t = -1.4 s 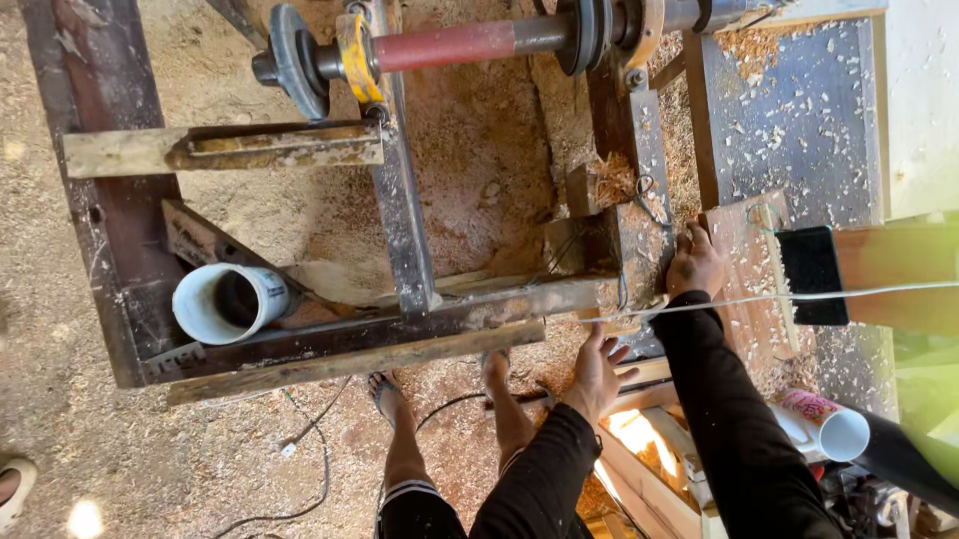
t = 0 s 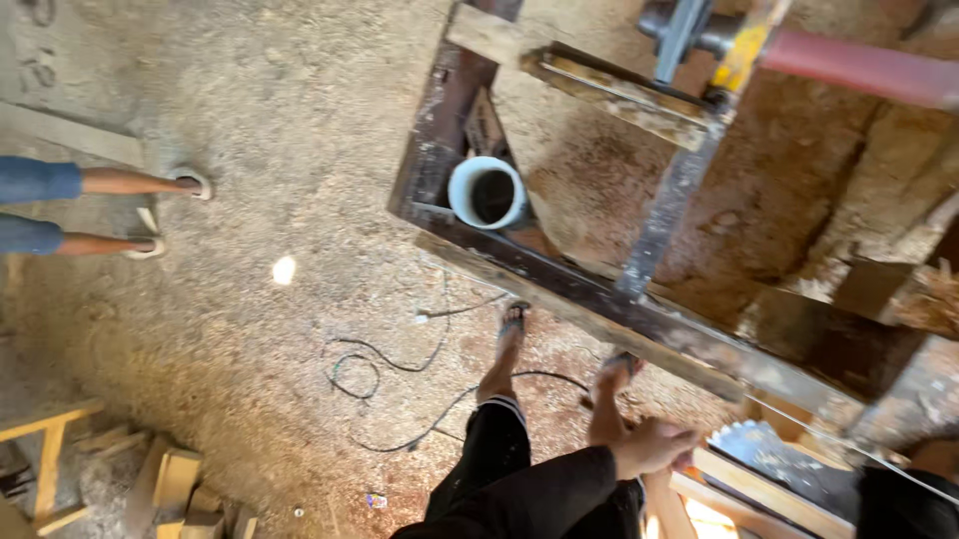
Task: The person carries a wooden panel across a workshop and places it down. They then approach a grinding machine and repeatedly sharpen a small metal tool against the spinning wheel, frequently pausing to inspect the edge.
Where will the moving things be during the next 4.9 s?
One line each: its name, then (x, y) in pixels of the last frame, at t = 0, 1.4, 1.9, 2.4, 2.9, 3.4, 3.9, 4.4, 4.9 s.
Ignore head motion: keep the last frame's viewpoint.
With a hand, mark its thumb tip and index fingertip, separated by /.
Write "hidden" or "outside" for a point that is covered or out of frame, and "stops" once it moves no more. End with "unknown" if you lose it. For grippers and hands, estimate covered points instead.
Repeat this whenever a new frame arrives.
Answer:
small slotted metal blade: hidden (313, 184) (360, 106) (407, 26) (610, 61) (641, 77) (648, 88) stops
left hand: (718, 440)/(720, 433) (312, 180)/(307, 189) (290, 286)/(287, 310) (394, 41)/(393, 49) (594, 58)/(589, 59) (627, 72)/(622, 70) (627, 74)/(614, 71) (637, 77)/(626, 72) (630, 69)/(616, 66)
right hand: (901, 418)/(909, 407) (601, 225)/(620, 210) unknown

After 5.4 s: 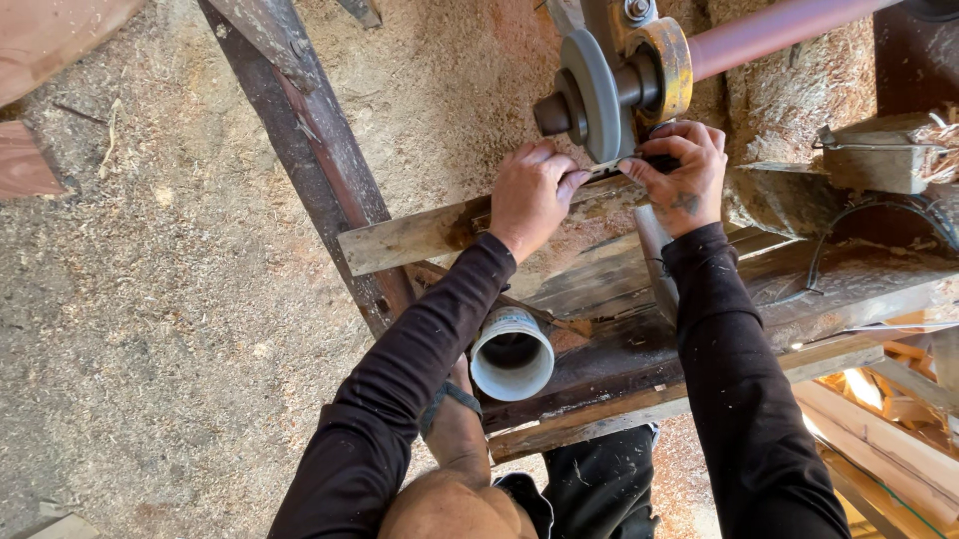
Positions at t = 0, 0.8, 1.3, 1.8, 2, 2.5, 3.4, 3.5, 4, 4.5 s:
left hand: (591, 175)/(574, 173) (560, 181)/(541, 185) (579, 179)/(558, 179) (567, 181)/(548, 174) (575, 180)/(556, 174) (583, 176)/(566, 174) (579, 180)/(558, 172) (574, 181)/(554, 171) stops
right hand: (618, 167)/(642, 148) (612, 187)/(635, 159) (605, 172)/(632, 156) (623, 165)/(649, 147) (627, 163)/(653, 143) (607, 169)/(638, 152) (610, 170)/(633, 154) (617, 166)/(640, 149) (635, 159)/(659, 140) (632, 159)/(657, 141)

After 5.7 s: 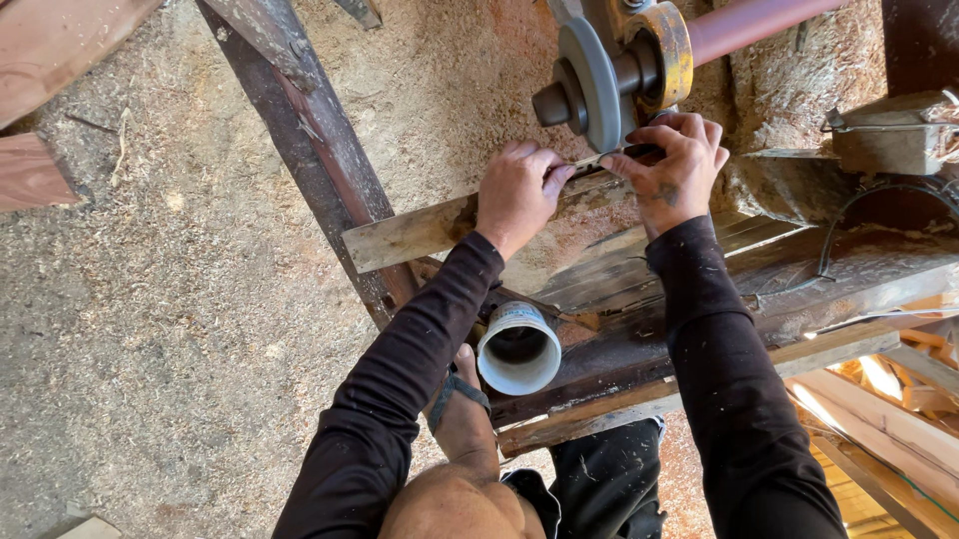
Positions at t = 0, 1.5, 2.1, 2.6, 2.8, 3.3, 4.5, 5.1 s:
small slotted metal blade: (592, 162) (592, 159) (602, 153) (613, 150) (613, 148) (596, 157) (608, 150) (584, 157)
left hand: (574, 170)/(557, 173) (571, 167)/(553, 170) (585, 161)/(567, 157) (579, 166)/(560, 160) (590, 163)/(569, 157) (576, 167)/(556, 170) (580, 163)/(562, 161) (566, 166)/(551, 166)
right hand: (599, 169)/(633, 146) (618, 172)/(643, 148) (615, 158)/(642, 141) (635, 149)/(663, 131) (629, 153)/(657, 135) (605, 175)/(641, 142) (628, 149)/(656, 132) (591, 162)/(634, 139)

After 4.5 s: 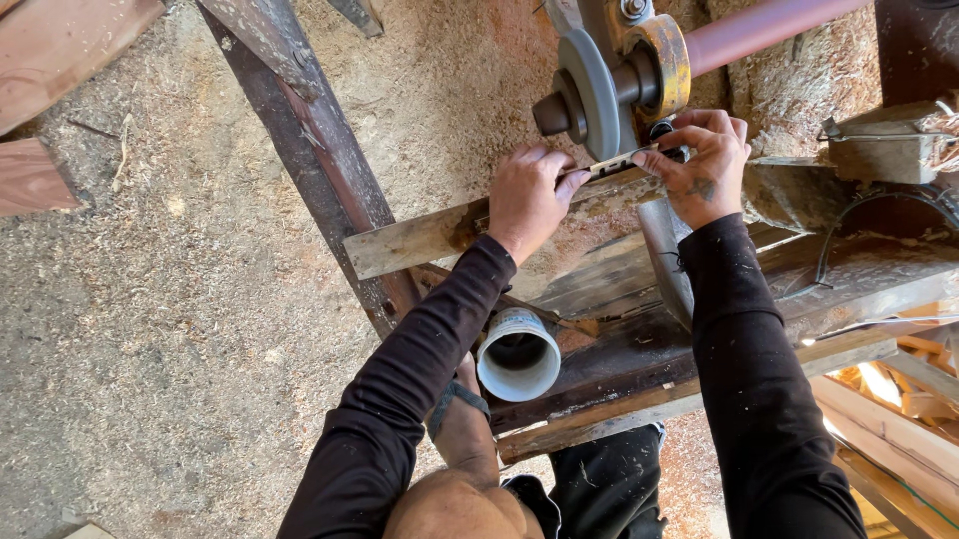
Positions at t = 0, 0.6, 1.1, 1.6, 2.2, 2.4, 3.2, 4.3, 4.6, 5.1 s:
small slotted metal blade: (614, 163) (590, 170) (582, 171) (599, 166) (608, 161) (590, 168) (601, 164) (588, 169) (577, 175) (586, 171)
left hand: (587, 176)/(569, 174) (573, 179)/(558, 179) (565, 181)/(549, 184) (575, 180)/(559, 172) (588, 176)/(576, 171) (574, 178)/(557, 179) (584, 177)/(567, 177) (570, 180)/(550, 182) (558, 183)/(541, 186) (568, 178)/(549, 182)
right hand: (633, 162)/(661, 146) (597, 175)/(640, 153) (592, 178)/(630, 153) (620, 165)/(647, 145) (616, 165)/(644, 149) (607, 174)/(636, 150) (608, 173)/(639, 151) (626, 170)/(651, 147) (664, 172)/(676, 162) (615, 184)/(637, 168)

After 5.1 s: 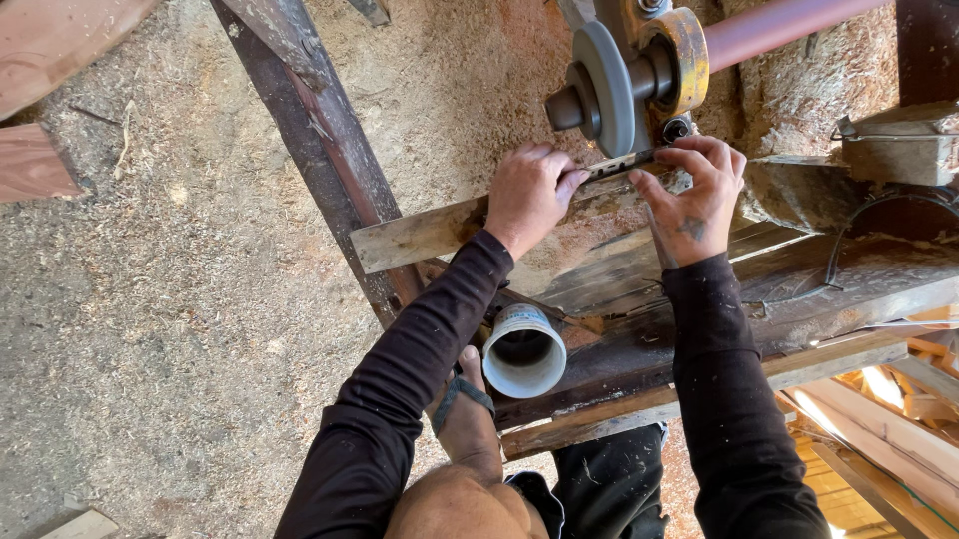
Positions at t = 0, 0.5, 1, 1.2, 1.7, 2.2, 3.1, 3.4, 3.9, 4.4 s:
small slotted metal blade: (605, 168) (626, 159) (626, 159) (619, 159) (600, 169) (589, 246) (579, 312) (582, 314) (586, 288) (614, 181)
left hand: (586, 174)/(567, 177) (595, 174)/(573, 170) (605, 177)/(582, 171) (606, 172)/(591, 166) (578, 178)/(562, 183) (561, 250)/(551, 249) (574, 335)/(572, 313) (592, 346)/(587, 315) (566, 281)/(563, 267) (587, 187)/(575, 185)
right hand: (634, 181)/(658, 166) (642, 160)/(678, 142) (635, 163)/(669, 148) (629, 166)/(661, 148) (727, 197)/(736, 196) (663, 275)/(673, 247) (599, 313)/(599, 293) (597, 309)/(595, 292) (611, 303)/(615, 286) (649, 187)/(659, 169)

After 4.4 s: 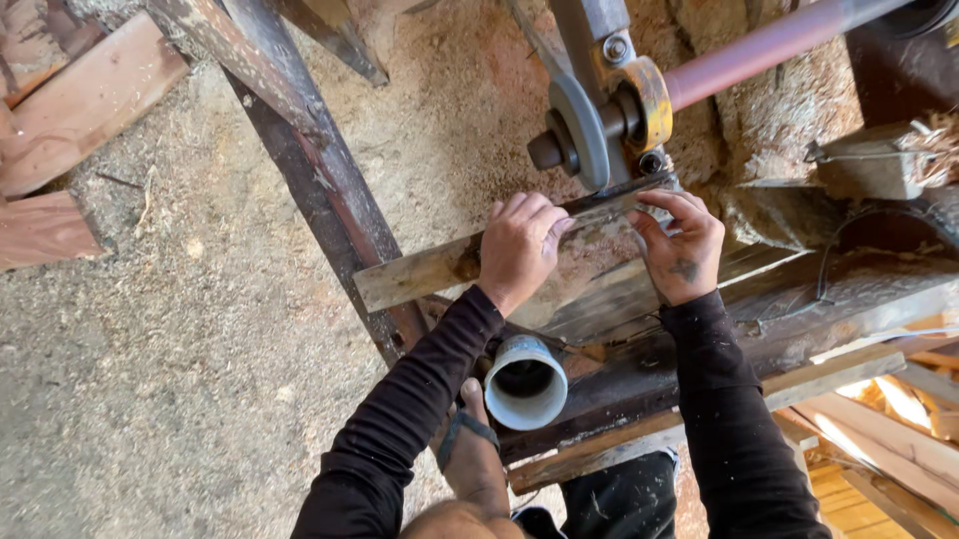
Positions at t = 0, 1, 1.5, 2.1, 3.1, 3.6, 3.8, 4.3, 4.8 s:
small slotted metal blade: (598, 214) (616, 189) (592, 200) (616, 191) (611, 194) (597, 200) (594, 201) (616, 192) (589, 204)
left hand: (573, 221)/(562, 220) (597, 202)/(581, 204) (570, 209)/(559, 212) (594, 203)/(582, 206) (588, 206)/(576, 209) (572, 212)/(560, 216) (571, 214)/(558, 219) (592, 206)/(579, 211) (567, 216)/(552, 221)
right hand: (632, 218)/(640, 200) (639, 184)/(649, 173) (617, 194)/(626, 182) (640, 186)/(651, 172) (634, 188)/(645, 171) (619, 197)/(632, 183) (617, 197)/(631, 183) (638, 189)/(650, 172) (613, 199)/(627, 185)

